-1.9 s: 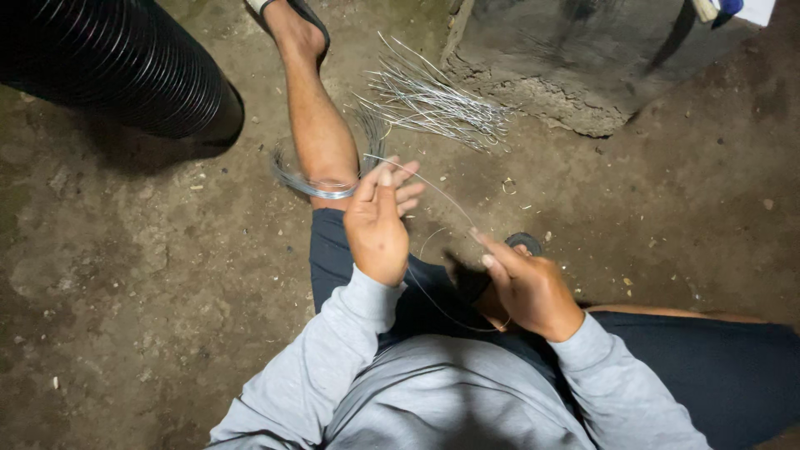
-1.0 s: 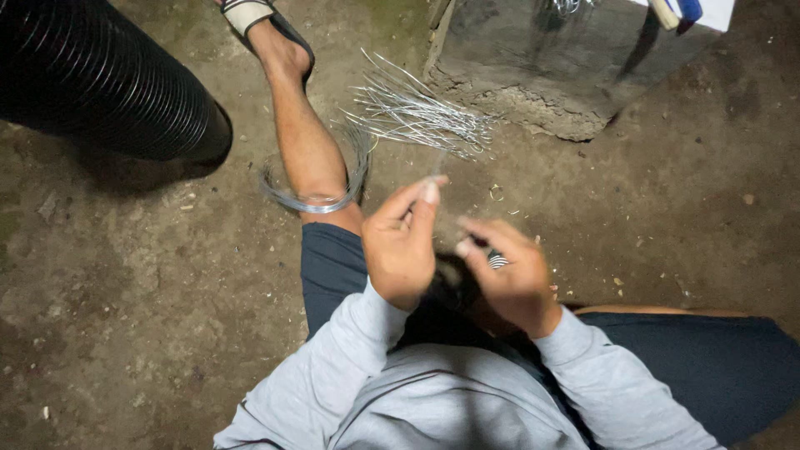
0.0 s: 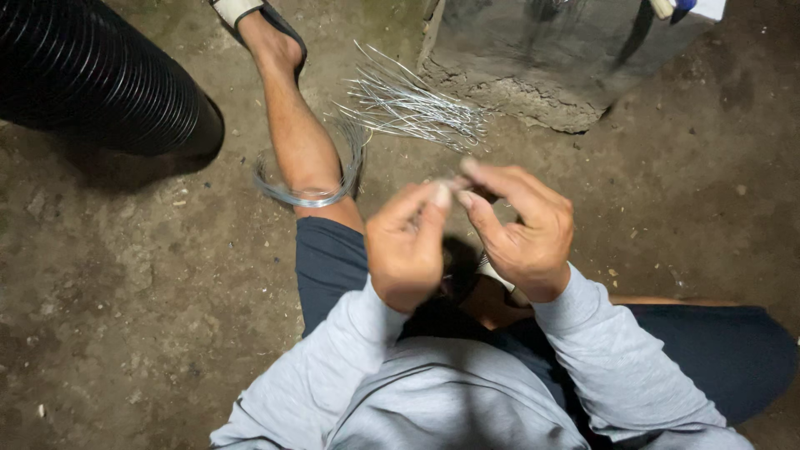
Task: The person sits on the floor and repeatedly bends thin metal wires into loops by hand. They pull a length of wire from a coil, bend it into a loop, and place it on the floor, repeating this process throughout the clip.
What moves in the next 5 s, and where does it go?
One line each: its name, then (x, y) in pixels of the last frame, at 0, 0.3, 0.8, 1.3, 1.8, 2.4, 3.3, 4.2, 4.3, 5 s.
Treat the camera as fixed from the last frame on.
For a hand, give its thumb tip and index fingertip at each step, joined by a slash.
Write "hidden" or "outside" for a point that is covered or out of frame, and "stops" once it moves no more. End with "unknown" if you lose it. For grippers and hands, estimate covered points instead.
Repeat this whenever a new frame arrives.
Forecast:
thin silver wire piece: (431, 231) (408, 234) (403, 222) (394, 229) (396, 229) (457, 201) (449, 231) (455, 236) (455, 234) (463, 250)
left hand: (440, 192)/(452, 182) (355, 149)/(375, 137) (320, 152)/(338, 142) (237, 179)/(261, 178) (229, 184)/(249, 184) (393, 203)/(374, 194) (454, 228)/(453, 225) (453, 240)/(450, 240) (450, 242)/(445, 244) (463, 262)/(455, 261)
right hand: (466, 195)/(470, 164) (417, 246)/(418, 218) (437, 237)/(437, 232) (501, 238)/(508, 232) (510, 241)/(515, 235) (494, 217)/(493, 218) (475, 237)/(464, 238) (469, 243)/(465, 248) (472, 246)/(469, 246) (485, 260)/(477, 278)

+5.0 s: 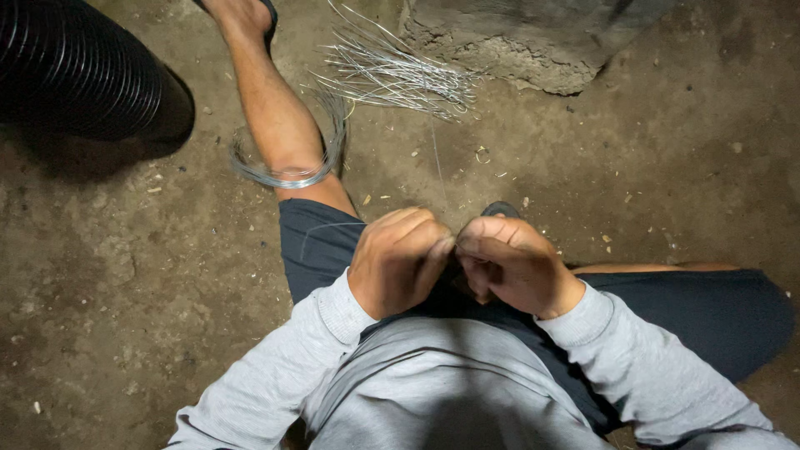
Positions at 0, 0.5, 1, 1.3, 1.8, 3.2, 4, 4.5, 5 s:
thin silver wire piece: (450, 230) (450, 238) (456, 234) (451, 231) (458, 212) (516, 77) hidden hidden hidden
coil of silver wire: (289, 153) (289, 153) (289, 153) (289, 153) (289, 153) (289, 153) (278, 130) (271, 138) (269, 156)
left hand: (449, 242)/(441, 242) (450, 247)/(452, 258) (454, 256)/(454, 255) (446, 251)/(445, 254) (448, 253)/(450, 239) (321, 189)/(257, 131) (322, 165)/(309, 154) (311, 157)/(301, 154) (303, 159)/(293, 158)
right hand: (473, 238)/(466, 258) (475, 277)/(468, 257) (480, 246)/(476, 257) (468, 250)/(466, 257) (484, 292)/(473, 253) (620, 81)/(618, 89) (453, 200)/(457, 187) (432, 239)/(417, 226) (433, 238)/(426, 233)

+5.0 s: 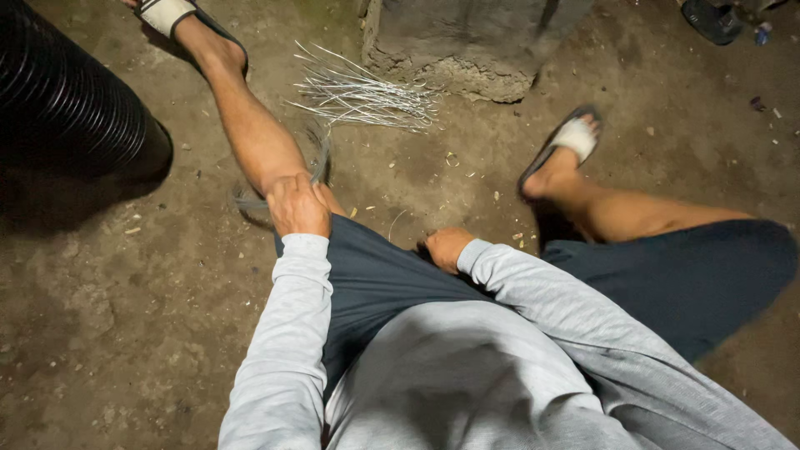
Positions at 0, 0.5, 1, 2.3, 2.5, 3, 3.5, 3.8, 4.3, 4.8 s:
thin silver wire piece: hidden hidden hidden (471, 314) (476, 320) (474, 333) (442, 322) (441, 222) (467, 235) (425, 256)
coil of silver wire: (285, 183) (288, 187) (326, 192) (331, 221) stops
left hand: (317, 183)/(307, 182) (319, 190)/(309, 188) (344, 225)/(342, 217) (392, 283)/(395, 267) (359, 257)/(325, 210) (380, 183)/(388, 173) (438, 179)/(439, 168) (471, 200)/(469, 187) (488, 224)/(488, 208) (394, 171)/(405, 159)
right hand: (445, 258)/(439, 253) (449, 271)/(447, 267) (422, 265)/(421, 256) (498, 259)/(496, 226) (510, 256)/(506, 232) (499, 278)/(501, 263) (446, 302)/(434, 297) (508, 230)/(514, 206) (504, 208)/(518, 191) (447, 256)/(449, 230)

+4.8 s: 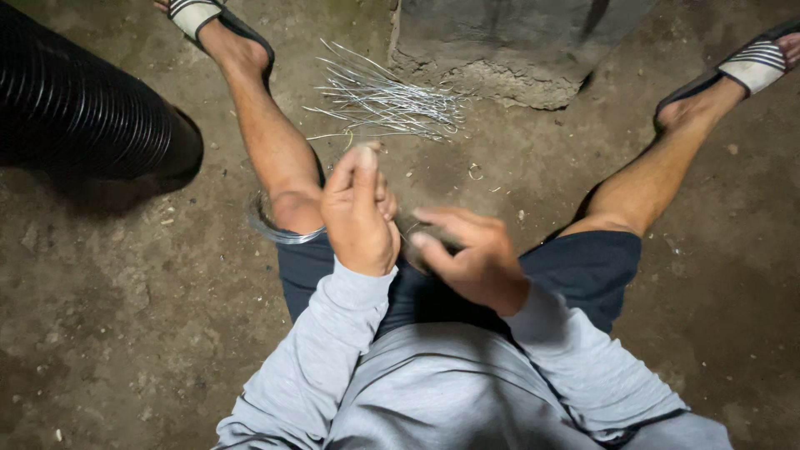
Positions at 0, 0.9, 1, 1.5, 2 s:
thin silver wire piece: (400, 235) (385, 231) (388, 232) (390, 231) (420, 206)
left hand: (365, 156)/(376, 145) (212, 179)/(233, 171) (209, 183)/(230, 173) (220, 180)/(235, 173) (432, 236)/(421, 217)
right hand: (422, 235)/(421, 211) (475, 242)/(479, 239) (481, 243)/(485, 237) (479, 243)/(480, 241) (466, 222)/(462, 220)

